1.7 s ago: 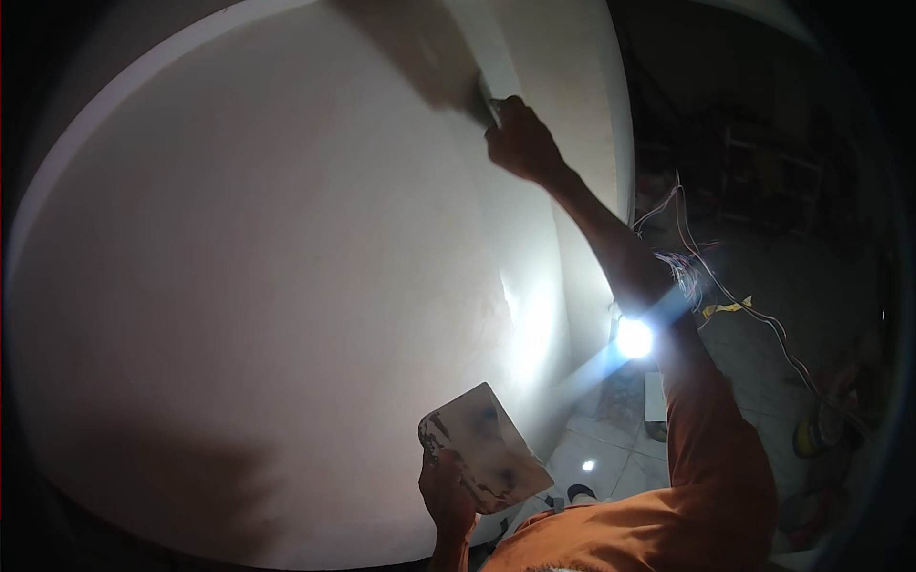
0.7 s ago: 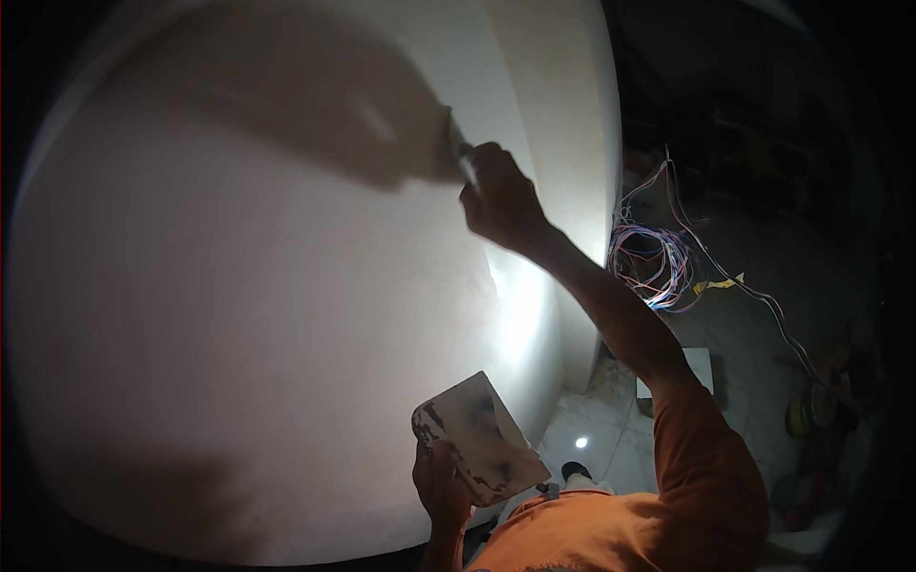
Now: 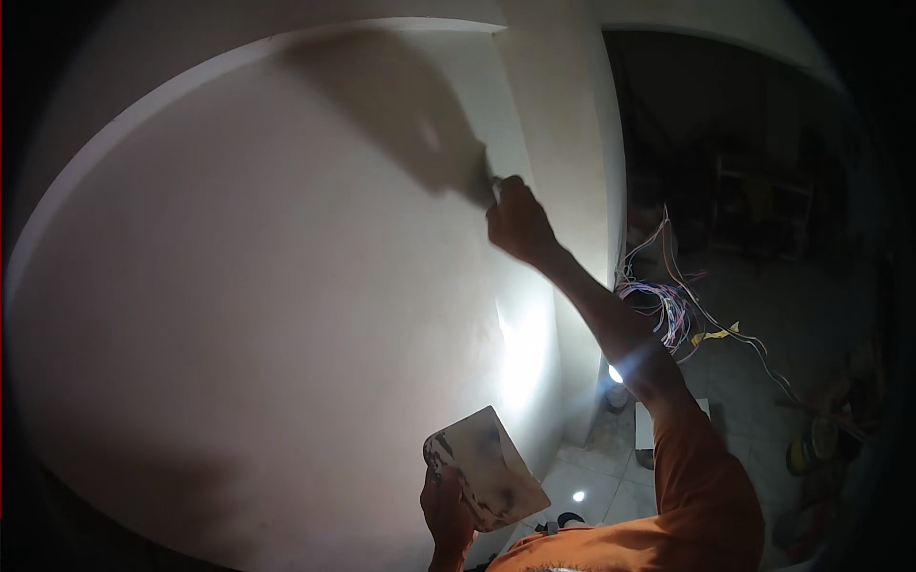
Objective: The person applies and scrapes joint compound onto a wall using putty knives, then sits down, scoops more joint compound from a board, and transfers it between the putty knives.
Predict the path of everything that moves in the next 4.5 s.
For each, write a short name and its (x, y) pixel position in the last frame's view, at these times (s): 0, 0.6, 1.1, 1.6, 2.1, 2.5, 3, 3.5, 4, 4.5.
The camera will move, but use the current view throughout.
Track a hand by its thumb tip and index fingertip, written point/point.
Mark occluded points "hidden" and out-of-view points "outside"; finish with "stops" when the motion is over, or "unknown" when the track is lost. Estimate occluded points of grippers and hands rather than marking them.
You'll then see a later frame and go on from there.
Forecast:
rectangular metal putty knife: (491, 180) (475, 42) (426, 41) (481, 210) (452, 48) (452, 74) (501, 280) (550, 395) (428, 151) (502, 323)
left hand: (448, 469)/(457, 454) (452, 468)/(458, 452) (454, 470)/(457, 453) (452, 468)/(456, 451) (450, 475)/(452, 458) (445, 473)/(448, 457) (436, 481)/(440, 468) (436, 478)/(440, 470) (444, 476)/(450, 465) (433, 484)/(433, 471)
right hand: (501, 205)/(504, 191) (504, 62)/(487, 39) (468, 70)/(427, 40) (502, 228)/(474, 203) (476, 78)/(452, 46) (483, 86)/(457, 60) (516, 292)/(500, 275) (550, 406)/(542, 384) (467, 151)/(444, 124) (503, 342)/(489, 327)

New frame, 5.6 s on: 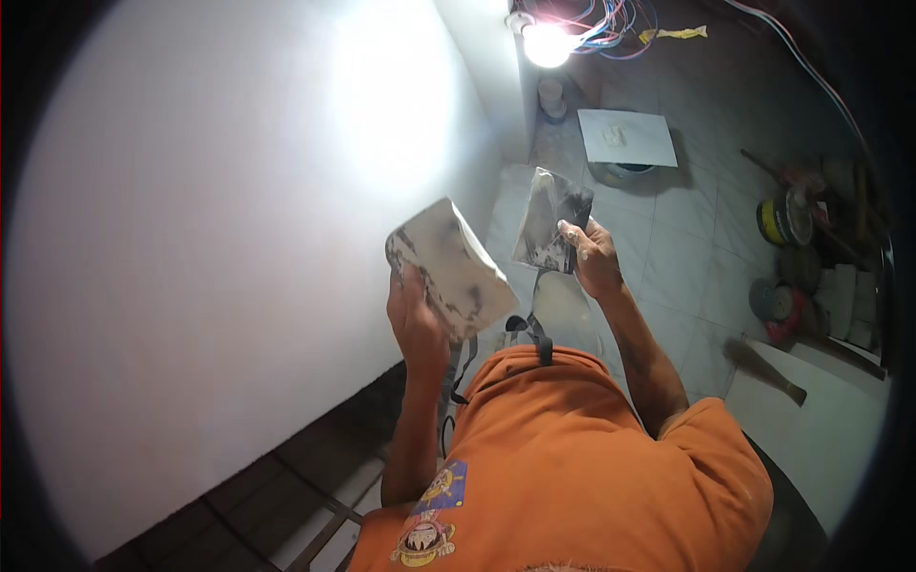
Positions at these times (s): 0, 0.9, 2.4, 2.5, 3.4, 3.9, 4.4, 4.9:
wide putty knife with rounded corners: (449, 269) (426, 243) (442, 257) (457, 252) (495, 256) (507, 281) (509, 284) (504, 289)
rectangular metal putty knife: (551, 222) (516, 271) (547, 256) (572, 259) (573, 156) (597, 180) (606, 201) (573, 187)
left hand: (406, 268)/(423, 252) (409, 270)/(397, 244) (432, 290)/(424, 273) (437, 283)/(430, 263) (451, 281)/(462, 258) (476, 306)/(476, 296) (477, 303)/(483, 293) (476, 306)/(476, 302)
right hand: (564, 226)/(555, 220) (533, 265)/(519, 264) (562, 257)/(557, 261) (584, 258)/(579, 265) (582, 146)/(577, 151) (601, 171)/(596, 174) (610, 193)/(606, 196) (578, 172)/(572, 175)

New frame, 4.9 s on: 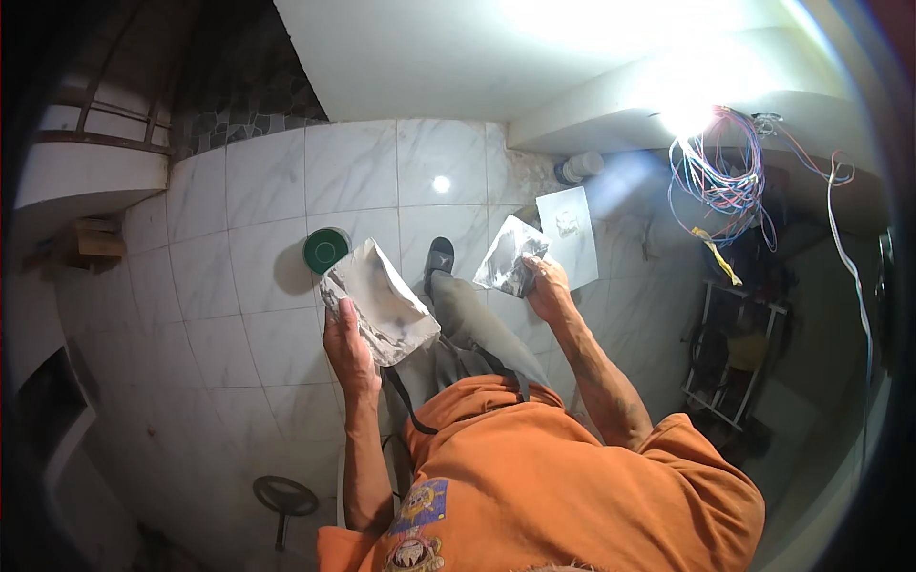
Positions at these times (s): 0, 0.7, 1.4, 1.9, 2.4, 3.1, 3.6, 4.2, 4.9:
wide putty knife with rounded corners: (378, 302) (453, 327) (483, 253) (488, 248) (445, 174) (442, 181) (456, 148) (441, 234) (441, 227)
rectangular metal putty knife: (510, 257) (499, 220) (460, 140) (488, 152) (541, 229) (451, 241) (505, 227) (556, 156) (535, 142)
left hand: (344, 301)/(347, 282) (421, 316)/(437, 278) (477, 243)/(473, 242) (492, 233)/(495, 231) (438, 148)/(457, 151) (462, 176)/(464, 185) (464, 135)/(469, 145) (456, 214)/(462, 219) (456, 206)/(459, 205)
right hand: (526, 255)/(520, 249) (483, 255)/(480, 246) (463, 147)/(464, 145) (480, 167)/(483, 162) (533, 255)/(543, 244) (468, 263)/(446, 240) (510, 249)/(511, 238) (550, 160)/(553, 160) (517, 140)/(540, 141)

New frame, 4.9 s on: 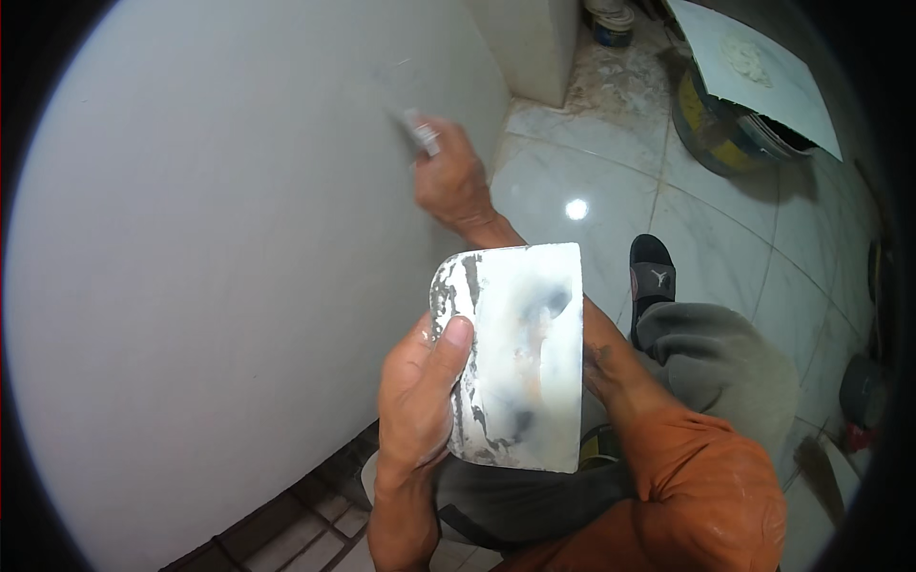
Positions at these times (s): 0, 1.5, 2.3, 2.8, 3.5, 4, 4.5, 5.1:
wide putty knife with rounded corners: (510, 357) (506, 364) (510, 362) (501, 367) stops
rectangular metal putty knife: (415, 129) (425, 79) (452, 87) (442, 48) (451, 98) (470, 116) (380, 137) (373, 119)
left hand: (458, 320)/(483, 298) (451, 325)/(478, 301) (454, 323)/(482, 298) (445, 330)/(473, 300) (441, 338)/(467, 306) stops
right hand: (415, 159)/(410, 121) (437, 107)/(417, 69) (444, 108)/(446, 108) (447, 75)/(446, 63) (458, 126)/(456, 94) (457, 151)/(462, 126) (396, 173)/(398, 134) (401, 160)/(395, 120)

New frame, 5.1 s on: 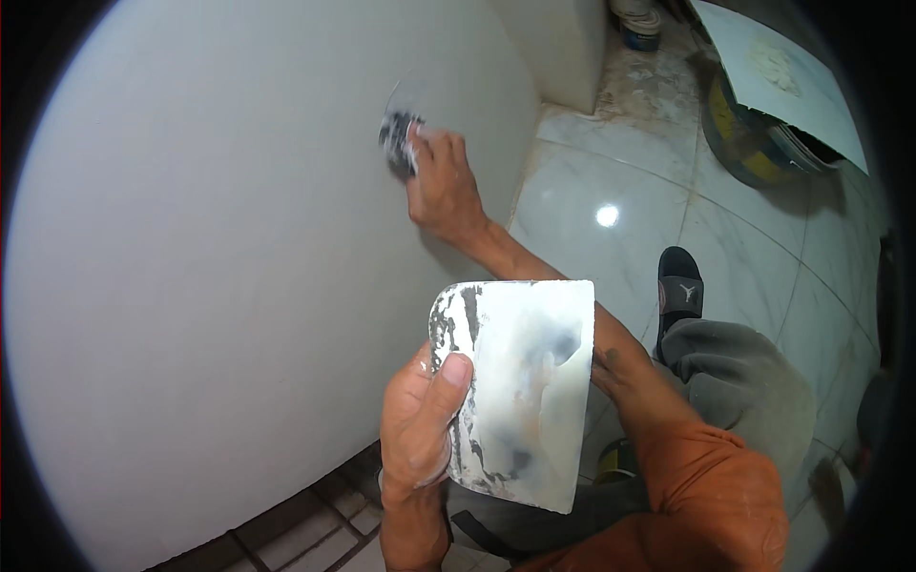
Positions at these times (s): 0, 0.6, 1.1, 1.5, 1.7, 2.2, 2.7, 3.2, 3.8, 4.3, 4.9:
wide putty knife with rounded corners: (512, 393) (507, 398) (540, 407) (545, 400) (533, 401) (521, 406) (510, 411) (539, 403) (520, 415) (555, 409) (551, 409)
rectangular metal putty knife: (399, 132) (425, 29) (430, 168) (500, 128) (468, 126) (471, 92) (439, 76) (494, 137) (408, 172) (497, 179) (341, 279)
left hand: (453, 360)/(484, 323) (442, 359)/(470, 328) (476, 378)/(502, 332) (487, 365)/(512, 331) (469, 367)/(497, 334) unknown
right hand: (428, 172)/(422, 133) (457, 58)/(432, 21) (464, 192)/(434, 157) (497, 147)/(499, 145) (461, 149)/(473, 133) (471, 131)/(473, 109) (438, 112)/(445, 83) (494, 161)/(495, 153) (418, 201)/(414, 161) (497, 188)/(499, 189) (372, 309)/(356, 266)

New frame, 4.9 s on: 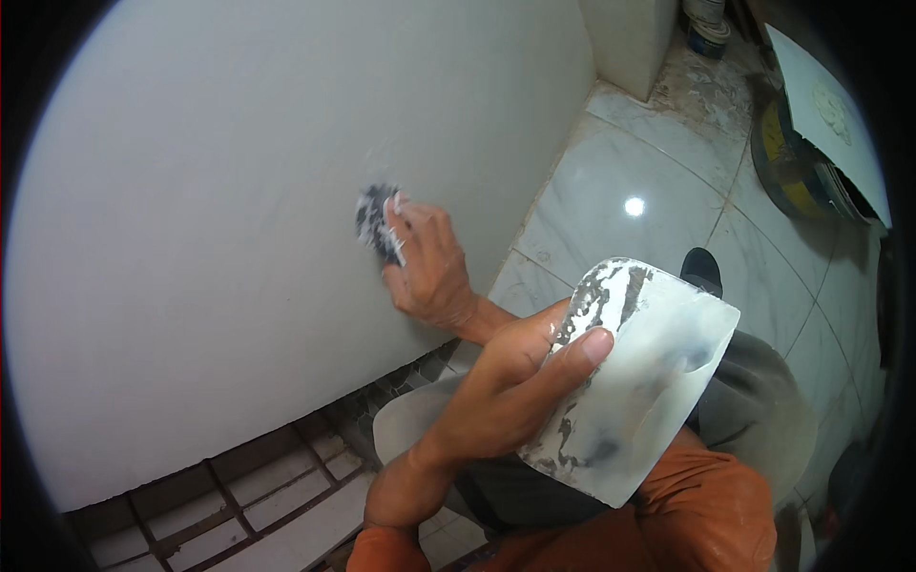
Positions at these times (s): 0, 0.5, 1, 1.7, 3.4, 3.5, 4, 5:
wide putty knife with rounded corners: (627, 380) (637, 396) (623, 387) (622, 387) (648, 361) (682, 318) (725, 336) (712, 303)
rectangular metal putty knife: (379, 214) (576, 90) (536, 26) (557, 89) hidden hidden (691, 525) (819, 258)
left hand: (602, 334)/(628, 320) (605, 345)/(621, 325) (586, 339)/(604, 314) (584, 341)/(602, 314) (617, 318)/(646, 293) (634, 284)/(663, 265) (683, 329)/(741, 321) (663, 276)/(705, 241)
right hand: (407, 252)/(401, 201) (579, 95)/(576, 98) (530, 44)/(535, 46) (552, 108)/(554, 105) unknown

